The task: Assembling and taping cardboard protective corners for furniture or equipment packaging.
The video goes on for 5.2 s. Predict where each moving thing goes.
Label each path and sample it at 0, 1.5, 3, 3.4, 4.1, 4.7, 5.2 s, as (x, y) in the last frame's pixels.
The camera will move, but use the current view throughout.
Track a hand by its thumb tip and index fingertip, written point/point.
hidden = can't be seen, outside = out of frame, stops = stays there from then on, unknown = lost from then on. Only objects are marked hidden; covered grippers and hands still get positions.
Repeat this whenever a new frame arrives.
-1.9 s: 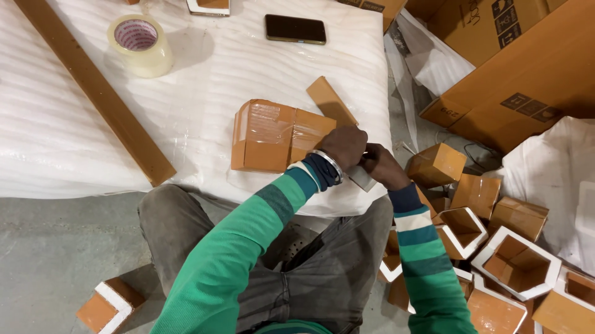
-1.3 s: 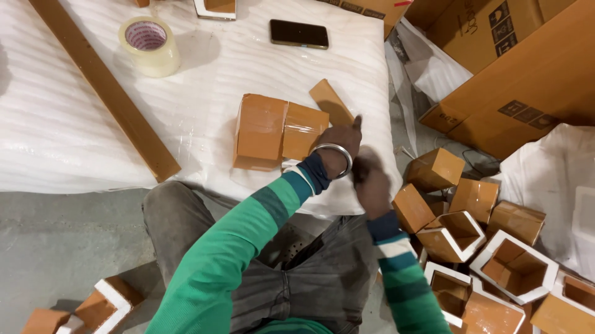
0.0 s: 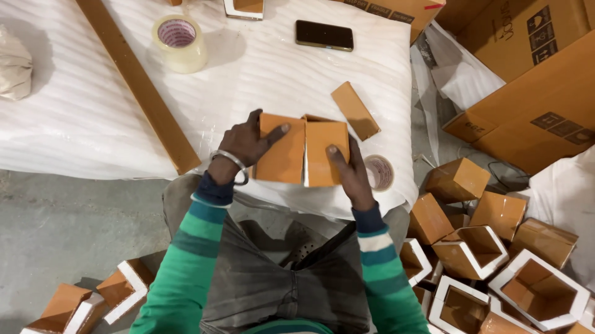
taped double cardboard corner assembly: (302, 150) (300, 141) (299, 139) (298, 140) (298, 136) (288, 137) (286, 133)
thin roll of clear tape: (377, 173) (377, 173) (377, 173) (377, 173) (376, 172) (372, 167) (328, 158)
left hand: (287, 128)/(258, 107) (296, 175)/(288, 110) (297, 175)/(295, 116) (301, 192)/(292, 123) (304, 176)/(295, 123) (306, 180)/(298, 125) (316, 139)/(317, 131)
right hand: (330, 149)/(345, 129) (314, 125)/(309, 110) (295, 178)/(301, 144) (296, 178)/(300, 143) (355, 177)/(370, 161) (372, 188)/(375, 176) (338, 174)/(337, 164)

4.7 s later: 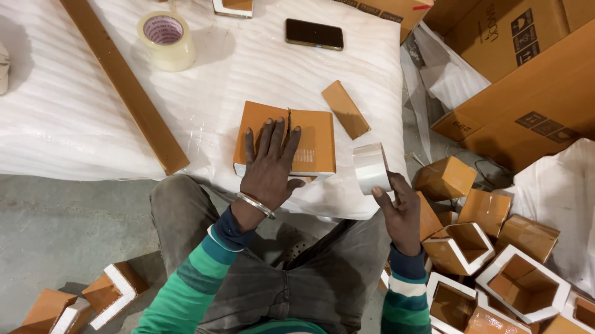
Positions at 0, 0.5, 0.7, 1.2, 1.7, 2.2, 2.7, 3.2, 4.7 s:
thin roll of clear tape: (372, 169) (328, 162) (345, 156) (352, 148) (350, 150) (354, 149) (355, 146) (351, 154) (356, 165)
left hand: (305, 184)/(296, 127) (317, 144)/(317, 135) (268, 123)/(267, 125) (220, 117)/(229, 114) (230, 126)/(228, 121) (279, 145)/(234, 103) (296, 157)/(243, 109) (306, 154)/(269, 112) (363, 150)/(358, 140)
right hand: (373, 190)/(374, 178) (339, 178)/(337, 167) (346, 161)/(348, 150) (352, 136)/(351, 137) (352, 136)/(353, 140) (356, 135)/(356, 140) (353, 140)/(356, 142) (341, 147)/(341, 148) (359, 162)/(350, 149)

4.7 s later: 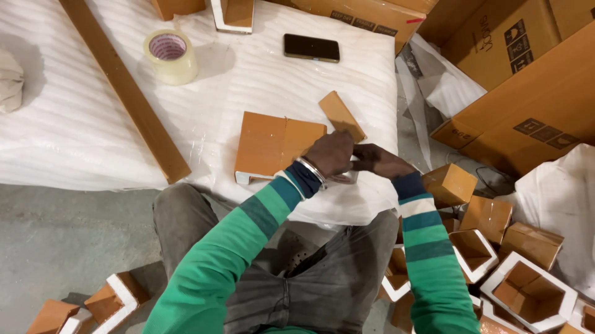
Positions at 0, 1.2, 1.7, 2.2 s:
taped double cardboard corner assembly: (282, 148) (284, 144) (283, 145) (295, 167)
thin roll of clear tape: (346, 169) (362, 179) (372, 188) (372, 188)
left hand: (353, 155)/(348, 145) (350, 151)/(351, 128) (253, 128)/(237, 104) (247, 179)/(244, 156)
right hand: (349, 166)/(341, 153) (348, 189)/(349, 176) (321, 165)/(333, 134) (314, 203)/(353, 171)

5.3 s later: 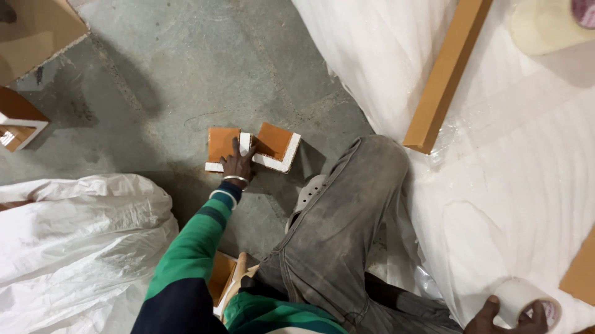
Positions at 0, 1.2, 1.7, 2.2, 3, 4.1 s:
thin roll of clear tape: (525, 304) outside stops
foam-lined cardboard corner, tan: (229, 150) outside outside outside outside outside
foam-lined cardboard corner, orange: (276, 148) (466, 286) (463, 289) (513, 250) (503, 252) (516, 252)
left hand: (256, 170)/(256, 144) (488, 314)/(573, 326) (476, 277)/(535, 266) (532, 295)/(534, 292) (485, 254)/(519, 194) (531, 317)/(588, 324)
right hand: (489, 302)/(534, 306) outside outside outside outside outside

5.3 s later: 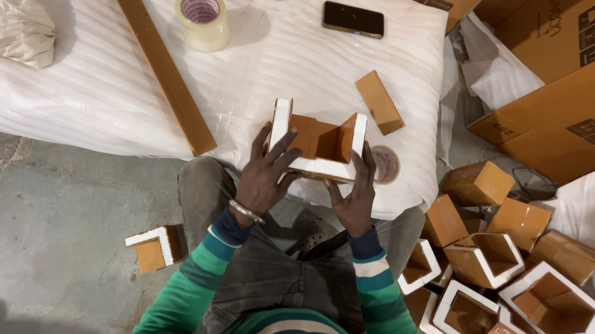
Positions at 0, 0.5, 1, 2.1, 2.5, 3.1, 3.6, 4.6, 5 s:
short cardboard angle strip: (379, 102) (379, 102) (379, 102) (379, 102) (302, 156) (388, 97) (372, 96) stops
foam-lined cardboard corner, tan: (293, 137) (294, 140) (293, 134) (289, 133) (288, 133) (287, 138) (288, 139) (289, 139) (280, 127)
foam-lined cardboard corner, orange: (338, 147) (344, 144) (340, 131) (325, 131) (324, 129) (333, 139) (341, 141) (326, 130) (326, 130)
left hand: (297, 174)/(300, 148) (313, 125)/(293, 100) (322, 123)/(286, 92) (318, 126)/(279, 111) (317, 125)/(278, 110) (318, 126)/(280, 105) (320, 127)/(283, 106) (284, 119)/(262, 87) (280, 145)/(263, 112)
right hand: (326, 177)/(353, 148) (340, 127)/(355, 107) (354, 110)/(358, 98) (334, 183)/(355, 145) (311, 176)/(320, 147) (394, 115)/(407, 97) (319, 153)/(328, 136) (358, 158)/(367, 143) (375, 188)/(385, 177)

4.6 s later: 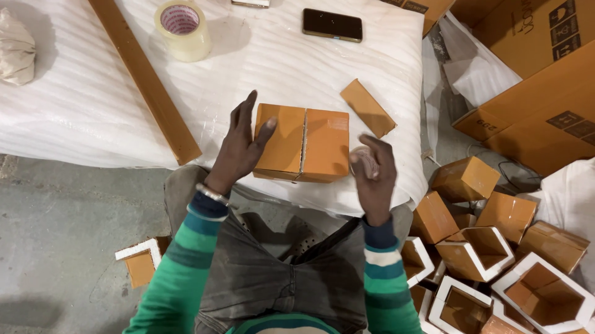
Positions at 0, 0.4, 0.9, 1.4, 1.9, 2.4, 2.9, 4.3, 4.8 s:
thin roll of clear tape: (364, 163) (374, 168) (332, 170) (326, 156) (329, 126) (326, 125) (328, 123) (363, 141) (356, 144)
foam-lined cardboard corner, tan: (280, 142) (269, 130) (269, 130) (269, 130) (269, 130) (271, 130) (271, 120) (273, 112) (268, 117)
foam-lined cardboard corner, orange: (326, 145) (326, 145) (326, 145) (326, 145) (326, 145) (326, 145) (326, 145) (296, 96) (303, 108)
left hand: (274, 122)/(251, 92) (270, 148)/(252, 116) (325, 176)/(323, 146) (262, 126)/(263, 124) (223, 116)/(232, 127) (248, 130)/(247, 129) (305, 152)/(267, 100) (311, 147)/(269, 100) (314, 146)/(306, 114)
right hand: (350, 157)/(358, 142) (369, 185)/(378, 175) (338, 202)/(343, 184) (322, 171)/(327, 153) (328, 115)/(329, 115) (327, 115)/(328, 117) (327, 111)/(327, 115) (355, 130)/(358, 133) (340, 133)/(348, 140)

